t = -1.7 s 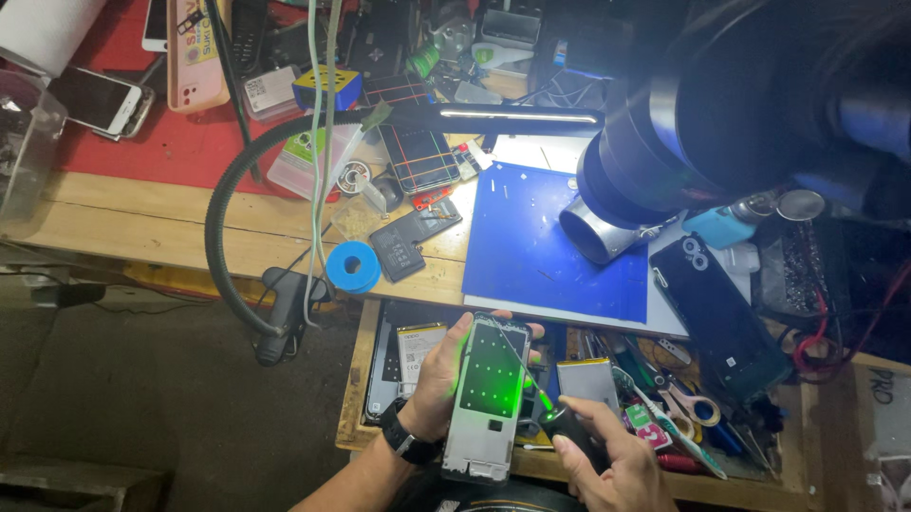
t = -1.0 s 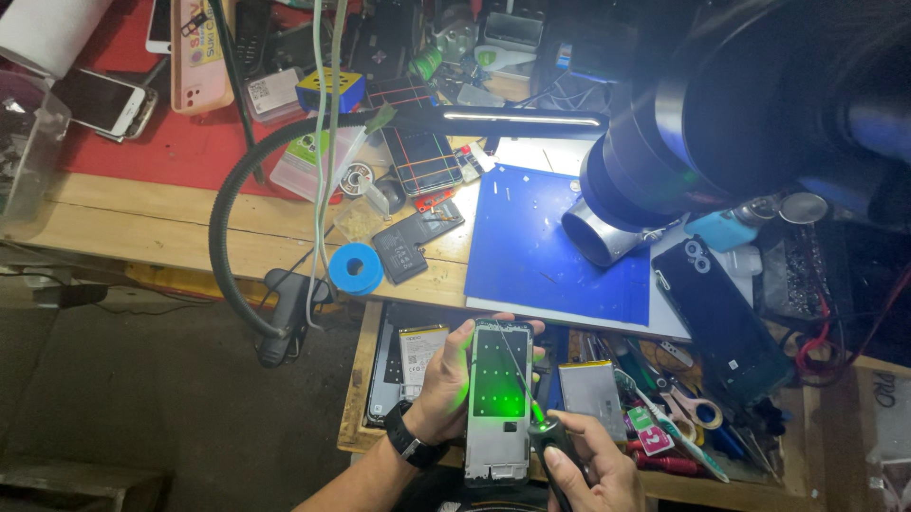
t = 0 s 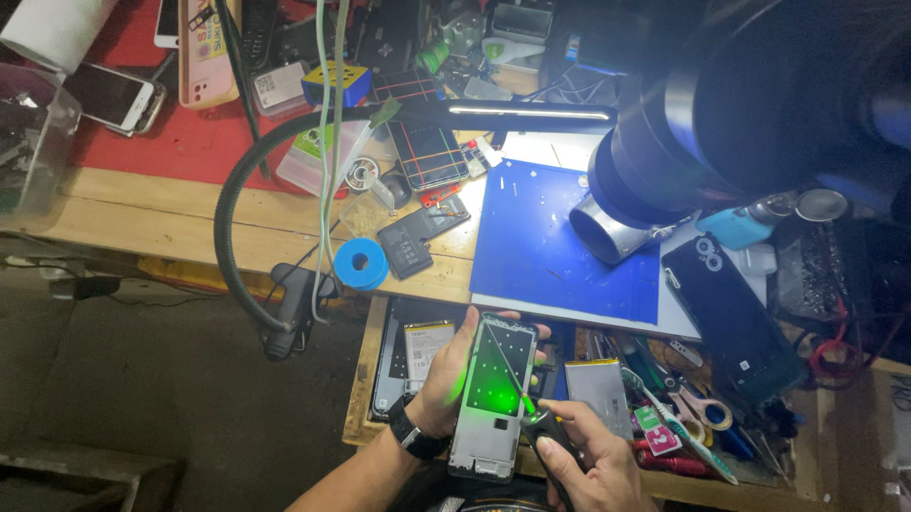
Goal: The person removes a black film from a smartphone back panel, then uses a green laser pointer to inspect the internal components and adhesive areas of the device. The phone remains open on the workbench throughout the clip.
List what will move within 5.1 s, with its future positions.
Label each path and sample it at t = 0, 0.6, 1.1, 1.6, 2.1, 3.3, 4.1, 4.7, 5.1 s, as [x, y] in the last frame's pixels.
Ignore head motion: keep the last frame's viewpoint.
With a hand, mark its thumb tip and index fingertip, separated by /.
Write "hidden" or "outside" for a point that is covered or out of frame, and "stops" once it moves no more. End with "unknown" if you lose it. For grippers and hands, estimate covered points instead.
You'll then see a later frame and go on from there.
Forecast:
smartphone frame with black dotted film: [492, 397] [497, 393] [496, 387] [494, 386] [491, 386] [480, 411] [470, 386] [455, 335] [451, 329]
black rotary tool with green light: [551, 444] [548, 459] [551, 465] [552, 462] [540, 446] [597, 406] [574, 408] [601, 450] [597, 454]
left hand: [470, 307]/[520, 316] [469, 306]/[520, 313] [457, 300]/[527, 313] [457, 299]/[525, 313] [456, 296]/[524, 312] [493, 314]/[532, 337] [494, 429]/[481, 332] [480, 362]/[492, 317] [479, 353]/[480, 302]
right hand: [543, 443]/[538, 403] [548, 455]/[539, 427] [552, 466]/[546, 435] [549, 462]/[544, 430] [539, 444]/[532, 419] [577, 403]/[578, 360] [541, 404]/[551, 365] [602, 448]/[581, 410] [604, 444]/[581, 417]

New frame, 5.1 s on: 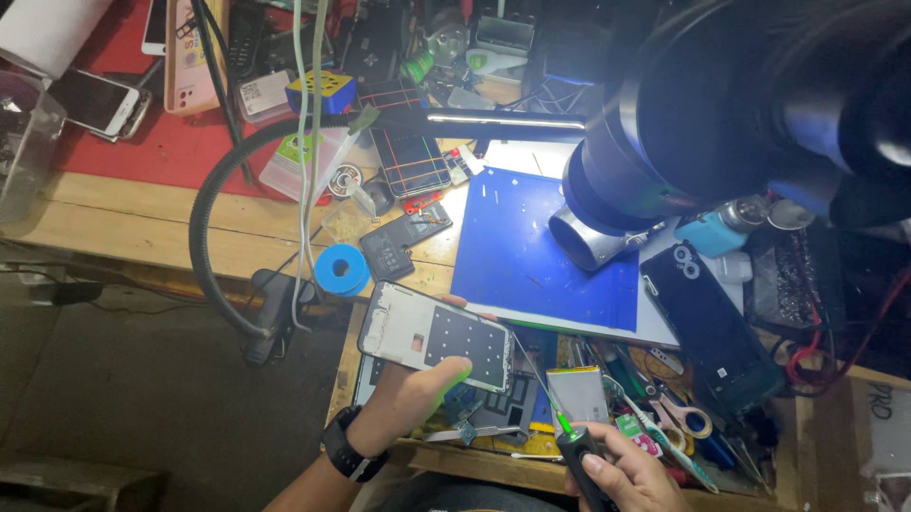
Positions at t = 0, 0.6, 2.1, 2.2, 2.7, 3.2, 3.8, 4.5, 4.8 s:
smartphone frame with black dotted film: [436, 337] [435, 322] [444, 275] stops
black rotary tool with green light: [584, 464] [576, 440] [578, 432] [575, 429] [573, 419] [583, 423] [580, 419] [578, 407] [580, 404]
left hand: [463, 361]/[465, 310] [459, 349]/[465, 293] [458, 283]/[476, 255] [458, 285]/[475, 258] [456, 279]/[477, 259] stops
right hand: [590, 454]/[569, 427] [576, 431]/[561, 408] [571, 423]/[560, 394] [570, 421]/[561, 393] [567, 412]/[555, 386] [574, 414]/[559, 387] [574, 414]/[555, 387] [575, 404]/[558, 382] [565, 399]/[560, 370]

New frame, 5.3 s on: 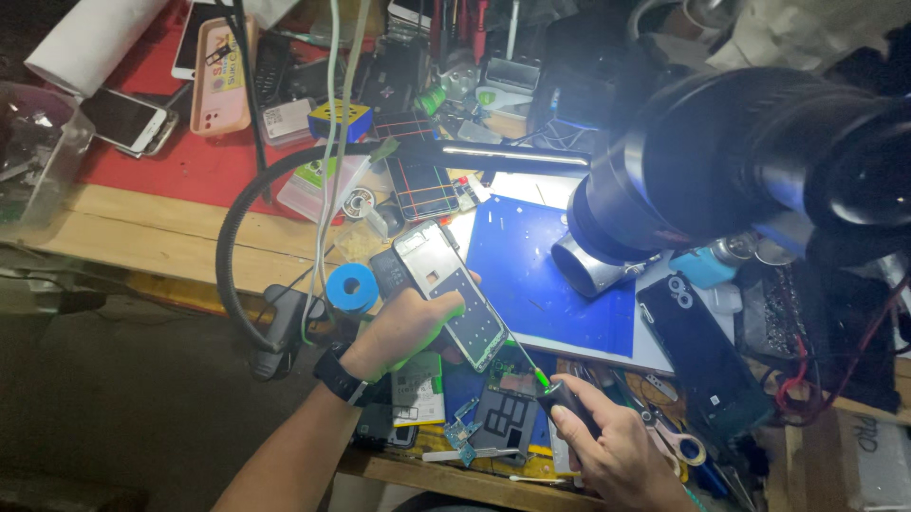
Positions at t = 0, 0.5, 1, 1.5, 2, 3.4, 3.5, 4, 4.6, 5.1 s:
smartphone frame with black dotted film: [450, 296] [449, 296] [447, 306] [464, 353] [472, 349] [475, 354] stops
black rotary tool with green light: [568, 411] [557, 392] [560, 401] [568, 434] [573, 426] [564, 418] [551, 402] [573, 429] [553, 424] [563, 432]
left hand: [460, 299]/[480, 282] [460, 301]/[480, 282] [460, 313]/[477, 287] [480, 361]/[497, 329] [485, 357]/[499, 325] [491, 359]/[504, 328] [490, 361]/[502, 328] [492, 372]/[495, 320] stops
right hand: [553, 407]/[546, 381] [543, 391]/[539, 364] [545, 398]/[543, 368] [560, 437]/[557, 398] [562, 429]/[563, 390] [553, 423]/[558, 378] [540, 412]/[548, 367] [564, 435]/[568, 389] [543, 427]/[552, 382] [551, 436]/[561, 386]

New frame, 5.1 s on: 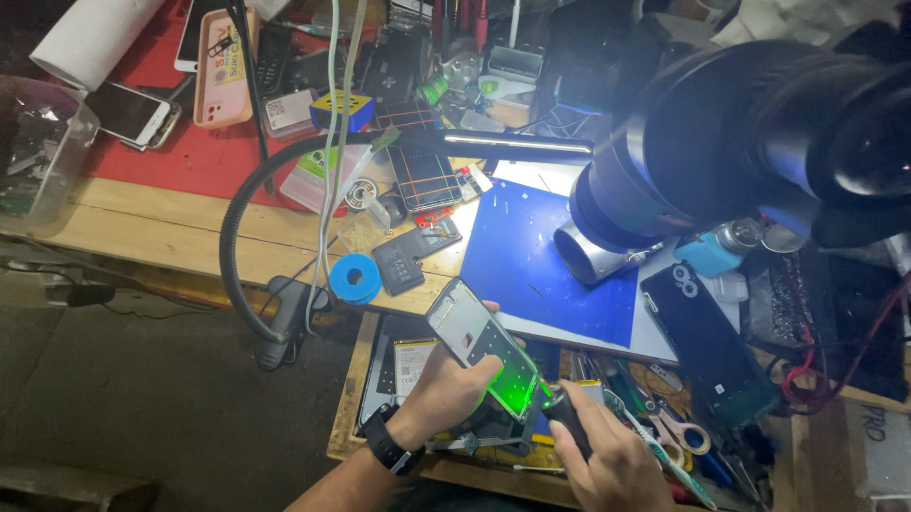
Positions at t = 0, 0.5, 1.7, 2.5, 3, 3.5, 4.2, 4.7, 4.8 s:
black rotary tool with green light: [568, 422] [576, 420] [578, 417] [588, 394] [604, 395] [596, 404] [590, 423] [592, 431] [597, 436]
right hand: [556, 426]/[566, 377] [563, 425]/[573, 377] [570, 426]/[579, 376] [581, 404]/[581, 351] [594, 405]/[588, 350] [589, 415]/[589, 362] [584, 435]/[590, 392] [589, 443]/[595, 394] [588, 444]/[596, 396]

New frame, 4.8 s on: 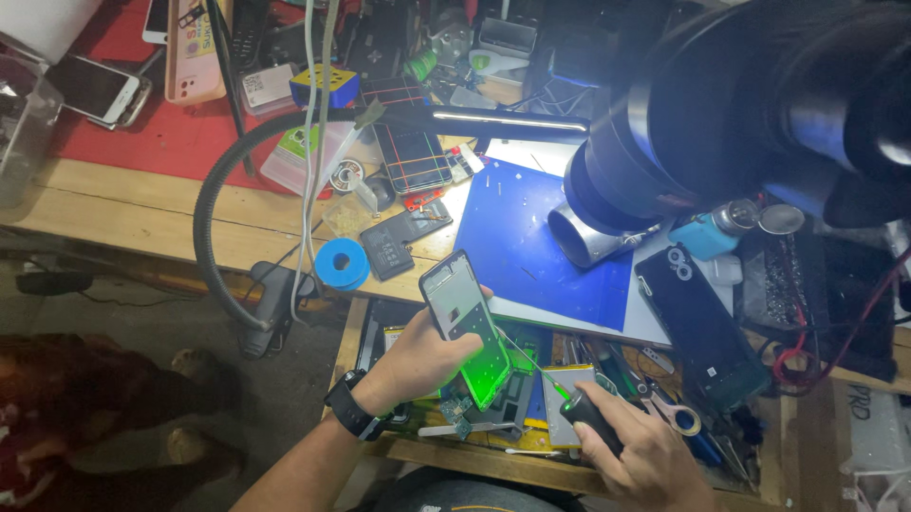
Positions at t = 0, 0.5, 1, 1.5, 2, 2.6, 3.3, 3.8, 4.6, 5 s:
black rotary tool with green light: [588, 418] [591, 422] [591, 429] [591, 438] [591, 445] [570, 410] [553, 391] [559, 395] [553, 404] [550, 409]
right hand: [580, 426]/[587, 379] [583, 429]/[586, 385] [582, 435]/[586, 388] [583, 443]/[585, 399] [581, 452]/[584, 406] [563, 415]/[564, 374] [548, 399]/[549, 358] [547, 394]/[548, 354] [541, 400]/[540, 364] [538, 403]/[537, 367]

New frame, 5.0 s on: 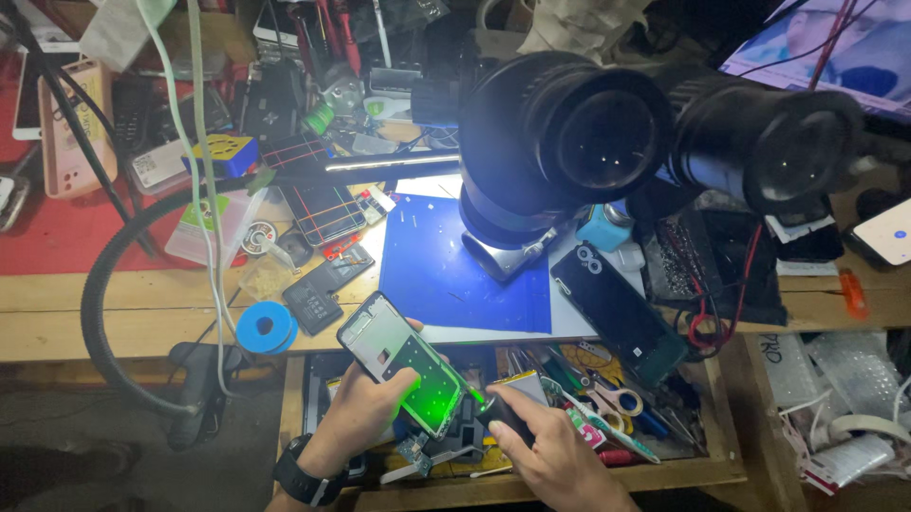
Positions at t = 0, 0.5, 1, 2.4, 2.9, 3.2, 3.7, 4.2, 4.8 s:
smartphone frame with black dotted film: [403, 366] [401, 363] [408, 361] [409, 360] [422, 396] [425, 415] [412, 412] [406, 406] [400, 401]
black rotary tool with green light: [504, 424] [499, 414] [493, 392] [500, 402] [515, 408] [530, 418] [522, 413] [529, 399] [510, 384]
left hand: [413, 372]/[419, 330] [413, 369]/[419, 329] [418, 364]/[422, 324] [416, 363]/[424, 323] [431, 390]/[450, 359] [406, 375]/[426, 355] [371, 357]/[434, 360] [370, 345]/[411, 315] [367, 336]/[410, 312]
right hand: [490, 420]/[486, 385] [488, 418]/[483, 386] [487, 399]/[481, 368] [489, 401]/[476, 373] [501, 408]/[491, 379] [517, 421]/[505, 387] [508, 412]/[500, 377] [515, 405]/[514, 367] [498, 397]/[495, 352]

